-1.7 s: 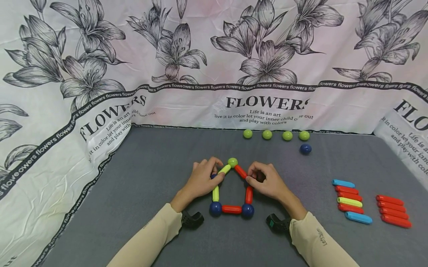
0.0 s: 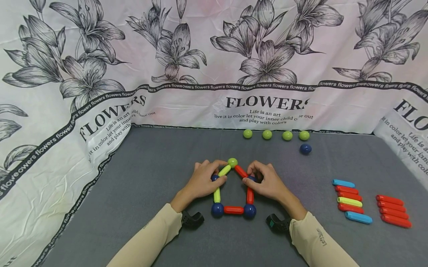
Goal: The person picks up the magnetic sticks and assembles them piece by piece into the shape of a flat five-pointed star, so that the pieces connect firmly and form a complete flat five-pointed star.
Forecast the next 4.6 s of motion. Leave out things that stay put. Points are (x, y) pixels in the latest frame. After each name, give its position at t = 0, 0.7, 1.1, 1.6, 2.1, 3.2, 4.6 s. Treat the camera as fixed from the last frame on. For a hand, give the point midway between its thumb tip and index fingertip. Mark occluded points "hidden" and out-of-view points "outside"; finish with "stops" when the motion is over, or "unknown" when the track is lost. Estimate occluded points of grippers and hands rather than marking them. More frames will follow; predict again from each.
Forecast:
right hand: (249, 177) (249, 176) (249, 176) (249, 176) (249, 174) (279, 176) (346, 196)

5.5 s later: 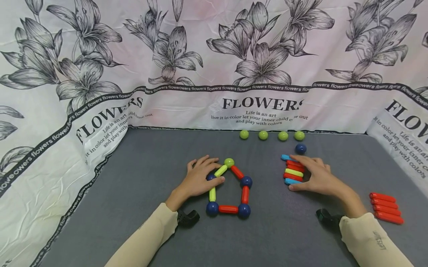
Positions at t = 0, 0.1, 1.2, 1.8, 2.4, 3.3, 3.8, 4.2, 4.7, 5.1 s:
magnetic stick and ball frame: (229, 189) (229, 189) (228, 189) (225, 187) (223, 181) stops
light blue magnetic stick: (293, 182) (291, 181) (277, 184) (260, 183) (259, 182) (255, 182) stops
red magnetic stick: (293, 177) (292, 176) hidden hidden (290, 175) (290, 175) (290, 175) (289, 175) (288, 175) (281, 176)
right hand: (292, 170) (291, 169) (281, 186) (262, 185) (261, 183) (257, 184) (257, 184) (268, 175) (287, 171) (282, 174)

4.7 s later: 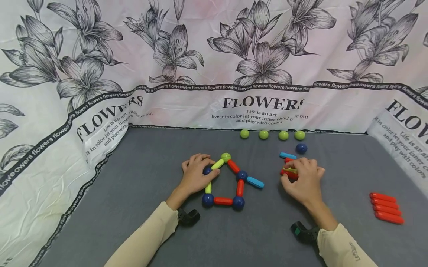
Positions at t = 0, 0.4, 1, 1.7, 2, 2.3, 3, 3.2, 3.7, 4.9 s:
magnetic stick and ball frame: (225, 182) (225, 182) (226, 182) (223, 172) (224, 172) (224, 171) (222, 172) (222, 172) (223, 173) (220, 176)
light blue magnetic stick: (255, 182) (255, 182) (255, 182) (251, 173) (251, 173) (252, 173) (250, 175) (250, 176) (250, 176) (243, 182)
red magnetic stick: (289, 174) (281, 175) (275, 178) (270, 177) (270, 178) (269, 180) (250, 195) (246, 195) (245, 194) (241, 196)
left hand: (221, 167) (221, 167) (235, 175) (233, 191) (237, 191) (242, 190) (240, 193) (241, 194) stops
right hand: (287, 171) (282, 173) (271, 177) (268, 176) (269, 178) (270, 180) (251, 195) (247, 194) (251, 187) (249, 190)

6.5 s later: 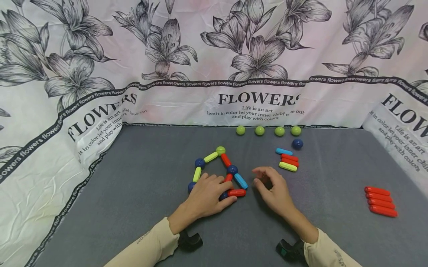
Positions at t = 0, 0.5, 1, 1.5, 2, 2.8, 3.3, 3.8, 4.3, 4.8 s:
magnetic stick and ball frame: (216, 174) (216, 174) (216, 174) (216, 174) (216, 173) (215, 173) (216, 174) (218, 174) (220, 174) (225, 177)
light blue magnetic stick: (241, 181) (241, 181) (241, 181) (241, 181) (241, 181) (241, 181) (241, 181) (241, 181) (242, 181) (237, 190)
red magnetic stick: (237, 193) (237, 193) (237, 193) (237, 193) (237, 193) (237, 193) (237, 193) (237, 193) (237, 193) (226, 197)
dark blue magnetic ball: (298, 144) (298, 144) (298, 144) (297, 144) (299, 147) (284, 161) (251, 192) (251, 192) (252, 192) (237, 206)
left hand: (237, 194) (238, 194) (238, 194) (238, 195) (238, 194) (237, 194) (237, 193) (237, 194) (237, 193) (226, 191)
right hand: (256, 175) (291, 155) (308, 148) (299, 143) (300, 147) (284, 162) (252, 193) (251, 191) (251, 190) (263, 179)

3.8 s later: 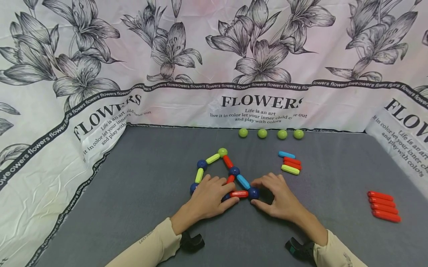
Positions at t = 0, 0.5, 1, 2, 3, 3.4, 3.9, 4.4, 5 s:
magnetic stick and ball frame: (221, 175) (222, 176) (228, 178) (225, 180) (228, 183) stops
light blue magnetic stick: (243, 182) (244, 182) (240, 192) (236, 195) (235, 199) stops
red magnetic stick: (239, 194) (239, 195) (228, 198) (226, 203) (226, 206) stops
yellow-green magnetic stick: (290, 170) (290, 170) (290, 170) (281, 174) (253, 189) stops
red magnetic stick: (292, 165) (292, 165) (292, 165) (292, 165) (292, 165) (292, 165) (292, 165) (289, 168) (279, 170)
dark blue magnetic ball: (253, 194) (254, 193) (239, 207) (234, 211) (231, 214) stops
left hand: (239, 195) (240, 195) (228, 192) (231, 184) (233, 186) stops
right hand: (254, 193) (253, 192) (265, 181) (280, 173) (252, 189) (252, 188) (262, 178) (291, 168) (281, 170)

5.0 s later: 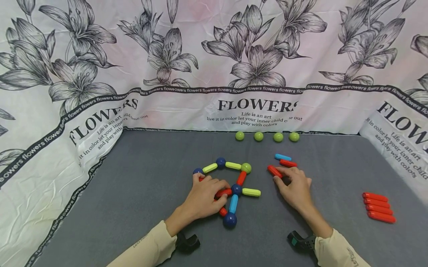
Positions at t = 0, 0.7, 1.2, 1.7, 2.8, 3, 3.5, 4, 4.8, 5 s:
red magnetic stick: (275, 172) (263, 177) (260, 179) (259, 180) (257, 181) (257, 181) (257, 181) (257, 181) (257, 184) (255, 184)
right hand: (277, 172) (265, 179) (263, 181) (262, 181) (256, 193) (256, 192) (257, 192) (257, 192) (257, 188) (259, 185)

